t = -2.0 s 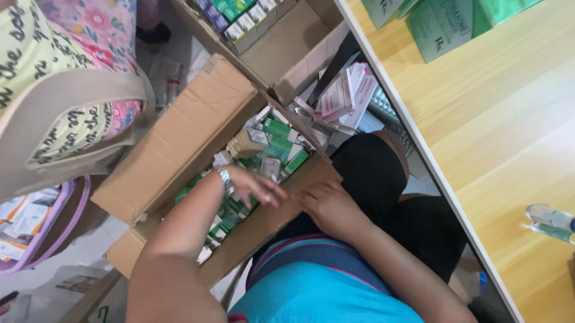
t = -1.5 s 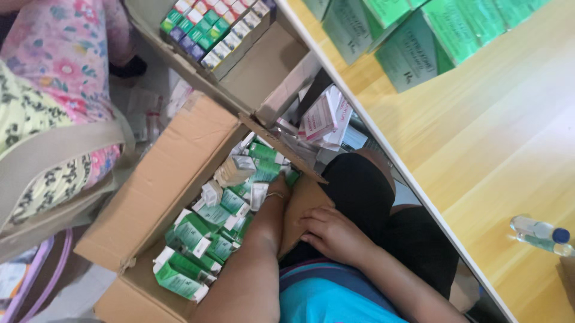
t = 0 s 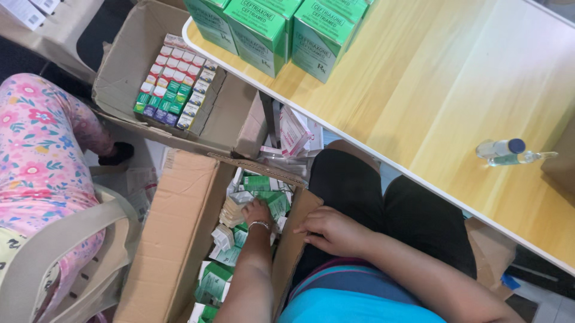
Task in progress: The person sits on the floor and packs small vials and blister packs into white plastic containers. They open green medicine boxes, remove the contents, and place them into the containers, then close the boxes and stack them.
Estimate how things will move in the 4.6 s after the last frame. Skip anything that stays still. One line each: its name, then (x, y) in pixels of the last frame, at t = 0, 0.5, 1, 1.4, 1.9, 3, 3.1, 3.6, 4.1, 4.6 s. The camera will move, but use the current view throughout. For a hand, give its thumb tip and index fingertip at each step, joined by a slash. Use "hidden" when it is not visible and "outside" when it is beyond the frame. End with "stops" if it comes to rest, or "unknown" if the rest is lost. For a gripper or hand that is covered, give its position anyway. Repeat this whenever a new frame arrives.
green Ceftriaxone medicine box: hidden (234, 211) (394, 182) (388, 188) (379, 186) (389, 198) (389, 198) (387, 201) (391, 206) (400, 200)
long cardboard carton with flaps: (225, 242) (237, 245) stops
left hand: (269, 214)/(262, 195) (254, 232)/(230, 210) (378, 204)/(359, 157) (386, 207)/(359, 153) (377, 206)/(334, 147) (398, 225)/(352, 172) (398, 227)/(353, 175) (397, 229)/(350, 178) (392, 235)/(354, 179) (344, 206)/(373, 179)
right hand: (307, 242)/(298, 235) (322, 229)/(317, 215) (416, 208)/(415, 171) (412, 245)/(428, 183) (418, 247)/(438, 200) (431, 238)/(458, 189) (438, 232)/(450, 186) (442, 238)/(458, 184) (423, 232)/(460, 186) (461, 220)/(488, 194)

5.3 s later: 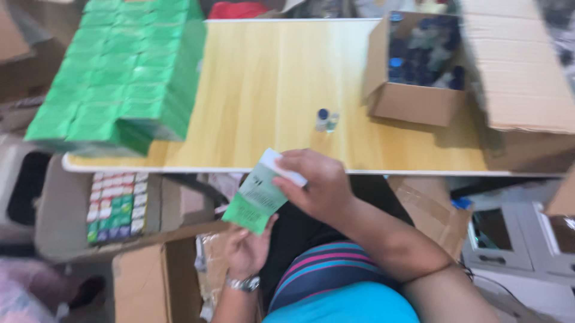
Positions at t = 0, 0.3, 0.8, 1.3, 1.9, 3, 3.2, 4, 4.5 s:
green Ceftriaxone medicine box: (261, 191) (256, 201) (259, 199) (251, 216) (247, 130) (248, 121) stops
folded white paper leaflet: hidden hidden hidden hidden (193, 189) (244, 116) stops
long cardboard carton with flaps: (180, 283) (180, 283) (180, 283) (180, 283) (180, 283) (194, 313) (194, 313) (174, 287) (173, 281)
left hand: (241, 229)/(246, 194) (254, 226)/(251, 211) (269, 224)/(260, 211) (247, 220)/(237, 204) (192, 195)/(168, 196) (210, 258)/(202, 259) (220, 266)/(239, 263) (217, 264)/(210, 258) (232, 261)/(226, 256)
right hand: (275, 181)/(280, 161) (276, 177)/(277, 161) (284, 162)/(280, 158) (274, 187)/(272, 172) (269, 116)/(273, 94) (237, 220)/(232, 215) (237, 229)/(227, 228) (238, 254)/(227, 253) (239, 251)/(229, 250)

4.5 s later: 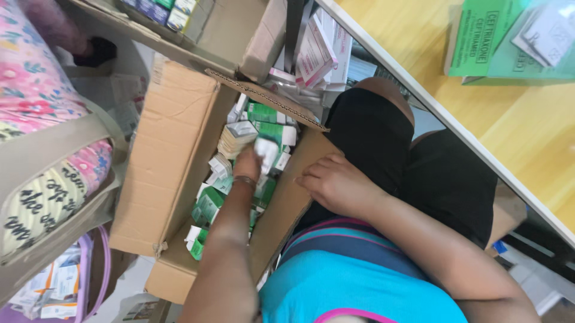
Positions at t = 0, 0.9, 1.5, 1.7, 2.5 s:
long cardboard carton with flaps: (220, 179) (232, 247) stops
left hand: (261, 157)/(257, 148) (418, 217)/(422, 157) (435, 258)/(446, 203) (441, 273)/(457, 220) (446, 274)/(457, 225)
right hand: (310, 193)/(298, 183) (413, 196)/(426, 144) (441, 239)/(448, 201) (448, 252)/(462, 215) (485, 266)/(477, 227)

